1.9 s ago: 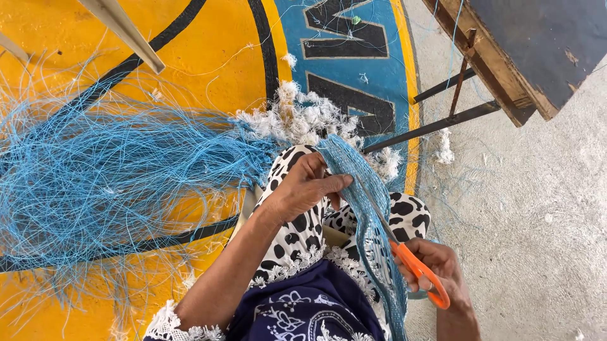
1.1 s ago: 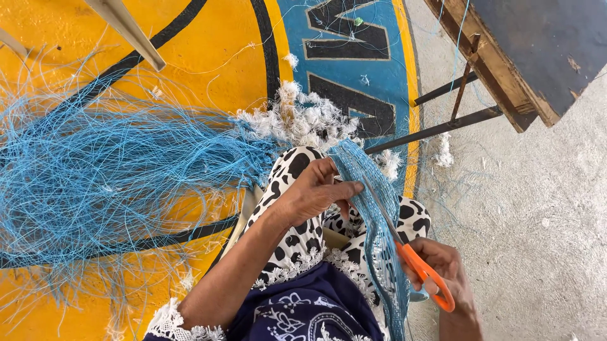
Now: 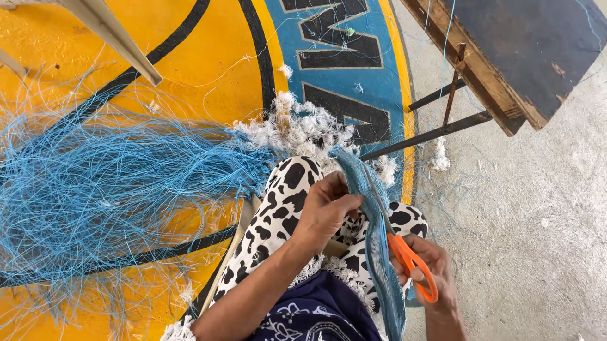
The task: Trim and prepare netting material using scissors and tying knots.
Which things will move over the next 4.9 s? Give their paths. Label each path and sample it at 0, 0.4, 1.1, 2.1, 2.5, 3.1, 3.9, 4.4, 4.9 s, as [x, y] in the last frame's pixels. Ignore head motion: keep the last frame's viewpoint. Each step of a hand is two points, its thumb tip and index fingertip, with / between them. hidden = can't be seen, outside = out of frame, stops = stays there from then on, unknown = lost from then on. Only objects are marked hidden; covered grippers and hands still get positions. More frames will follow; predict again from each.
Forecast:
orange-handled scissors: [400, 249] [404, 249] [397, 245] [426, 276] [420, 272] [407, 261] [406, 253] [434, 297] [411, 193]
wide blue netting strip: [377, 227] [370, 227] [372, 227] [366, 218] [377, 223] [373, 229] [377, 230] [361, 225] [368, 240]
left hand: [362, 198]/[362, 192] [368, 196]/[369, 192] [350, 178]/[355, 186] [350, 168]/[350, 159] [360, 179]/[361, 165] [359, 210]/[365, 176] [364, 201]/[368, 170] [337, 165]/[338, 161] [364, 200]/[367, 185]
right hand: [417, 271]/[394, 254] [422, 275]/[396, 252] [404, 270]/[389, 248] [452, 300]/[428, 285] [435, 298]/[419, 277] [440, 281]/[399, 264] [425, 282]/[401, 260] [437, 305]/[432, 291] [382, 214]/[395, 193]

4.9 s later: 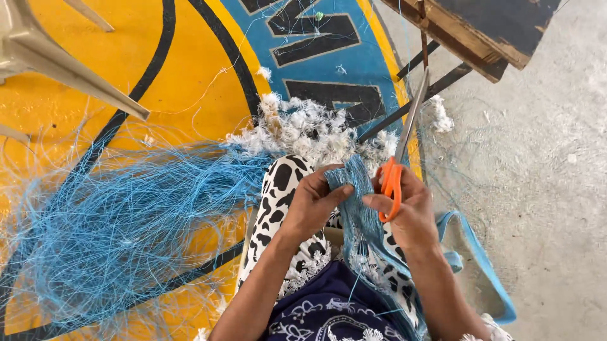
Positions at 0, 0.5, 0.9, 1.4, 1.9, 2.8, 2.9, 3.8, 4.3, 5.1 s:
orange-handled scissors: [394, 170] [382, 168] [409, 222] [408, 273] [421, 279] [401, 246] [400, 241] [387, 235] [386, 232] [382, 236]
wide blue netting strip: [360, 227] [354, 234] [363, 230] [368, 233] [375, 235] [372, 228] [370, 226] [361, 224] [357, 225] [354, 225]
left hand: [348, 188]/[349, 172] [357, 184]/[363, 180] [341, 180]/[342, 179] [344, 177]/[342, 179] [354, 187]/[349, 194] [353, 203]/[350, 179] [354, 201]/[342, 171] [343, 195]/[339, 176] [339, 198]/[342, 192] [326, 191]/[332, 196]
right hand: [367, 198]/[378, 174] [361, 177]/[377, 161] [420, 248]/[399, 232] [418, 288]/[406, 281] [427, 293]/[419, 285] [418, 265]/[399, 257] [415, 258]/[397, 250] [400, 252]/[380, 243] [398, 249]/[386, 239] [397, 255]/[379, 241]

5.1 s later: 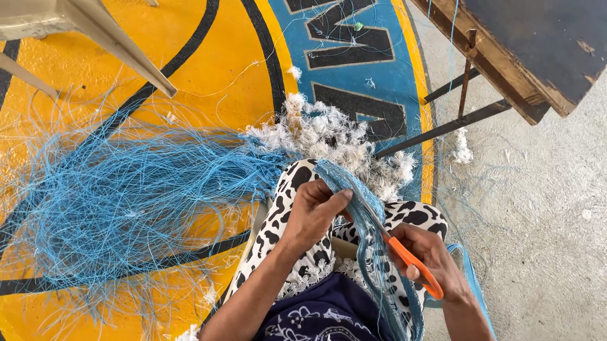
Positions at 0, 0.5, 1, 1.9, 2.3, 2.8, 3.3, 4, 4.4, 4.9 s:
orange-handled scissors: [398, 248] [399, 247] [401, 244] [399, 241] [400, 241] [399, 239] [399, 228] [394, 222] [390, 220] [386, 213]
left hand: [348, 194]/[354, 199] [349, 198]/[357, 200] [352, 201]/[359, 203] [339, 194]/[347, 197] [340, 197]/[344, 201] [335, 197]/[337, 200] [342, 196]/[345, 198] [328, 190]/[330, 191] [330, 196]/[332, 200] [326, 195]/[331, 190]
right hand: [412, 269]/[392, 253] [409, 267]/[394, 252] [408, 263]/[394, 249] [410, 261]/[399, 248] [418, 262]/[398, 247] [416, 263]/[399, 243] [416, 250]/[396, 236] [414, 242]/[394, 230] [413, 238]/[388, 227] [408, 231]/[385, 220]

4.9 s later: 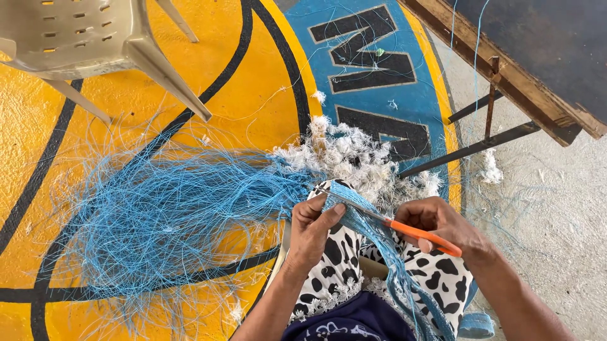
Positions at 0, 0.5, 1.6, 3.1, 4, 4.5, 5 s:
orange-handled scissors: [402, 227] [400, 224] [370, 213] [422, 245] outside outside outside
wide blue netting strip: [389, 252] [383, 258] [369, 252] [358, 228] outside outside outside
narrow blue netting edge strip: hidden hidden hidden [390, 290] outside outside outside
left hand: [342, 208]/[347, 203] [344, 215]/[337, 223] [324, 205]/[326, 210] [335, 250]/[357, 195] outside/[559, 267] unknown
right hand: [423, 244]/[403, 236] [419, 244]/[399, 229] [375, 228]/[367, 220] [399, 258]/[400, 238] outside outside outside

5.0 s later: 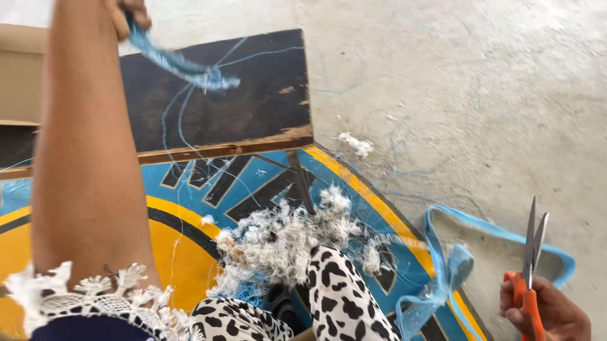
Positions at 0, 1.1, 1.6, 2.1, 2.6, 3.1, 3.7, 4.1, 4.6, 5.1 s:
orange-handled scissors: [528, 289] [290, 99] [242, 86] stops
wide blue netting strip: [175, 64] [149, 108] [156, 136] [177, 165] [179, 182] [177, 134] [163, 118] [153, 126] [159, 128] [152, 127]
small bunch of thin blue threads: hidden hidden hidden hidden hidden hidden hidden [241, 182] [248, 177] [265, 169]
left hand: outside/[150, 12] [205, 195]/[198, 193] [218, 179]/[220, 185] [251, 220]/[250, 219] [239, 225]/[221, 208] [222, 171]/[209, 159] [229, 152]/[200, 153] [217, 189]/[216, 194] [235, 194]/[202, 175] [227, 190]/[229, 184]
right hand: [509, 310]/[512, 286] [309, 110]/[324, 104] [206, 153]/[218, 159] [262, 215]/[268, 228] [254, 223]/[252, 234] [237, 177]/[237, 189] [247, 177]/[251, 186] [247, 201]/[246, 209] [250, 196]/[244, 206] [262, 182]/[252, 193]

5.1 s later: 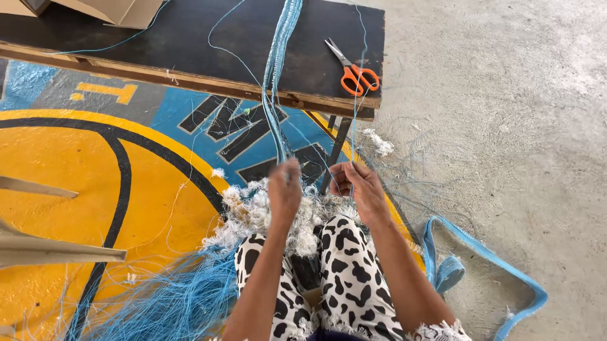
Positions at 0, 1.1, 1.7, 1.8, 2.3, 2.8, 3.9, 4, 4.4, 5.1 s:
wide blue netting strip: [271, 90] [273, 107] stops
small bunch of thin blue threads: [354, 152] [333, 222] [310, 232] [296, 238] [313, 244] [313, 229] [313, 221] [316, 222] [322, 229] [272, 242]
left hand: [296, 164]/[294, 158] [271, 218]/[289, 218] [89, 234]/[109, 249] [9, 267]/[35, 280] [309, 233]/[320, 235] [308, 238]/[321, 239] [306, 222]/[311, 223] [311, 224]/[315, 226] [320, 234]/[326, 237] [266, 241]/[275, 243]
right hand: [349, 163]/[334, 171] [371, 224]/[366, 228] [382, 221]/[388, 218] [407, 216]/[408, 212] [336, 224]/[332, 218] [314, 214]/[313, 216] [320, 228]/[319, 225] [322, 218]/[319, 214] [318, 217]/[318, 218] [324, 101]/[326, 97]

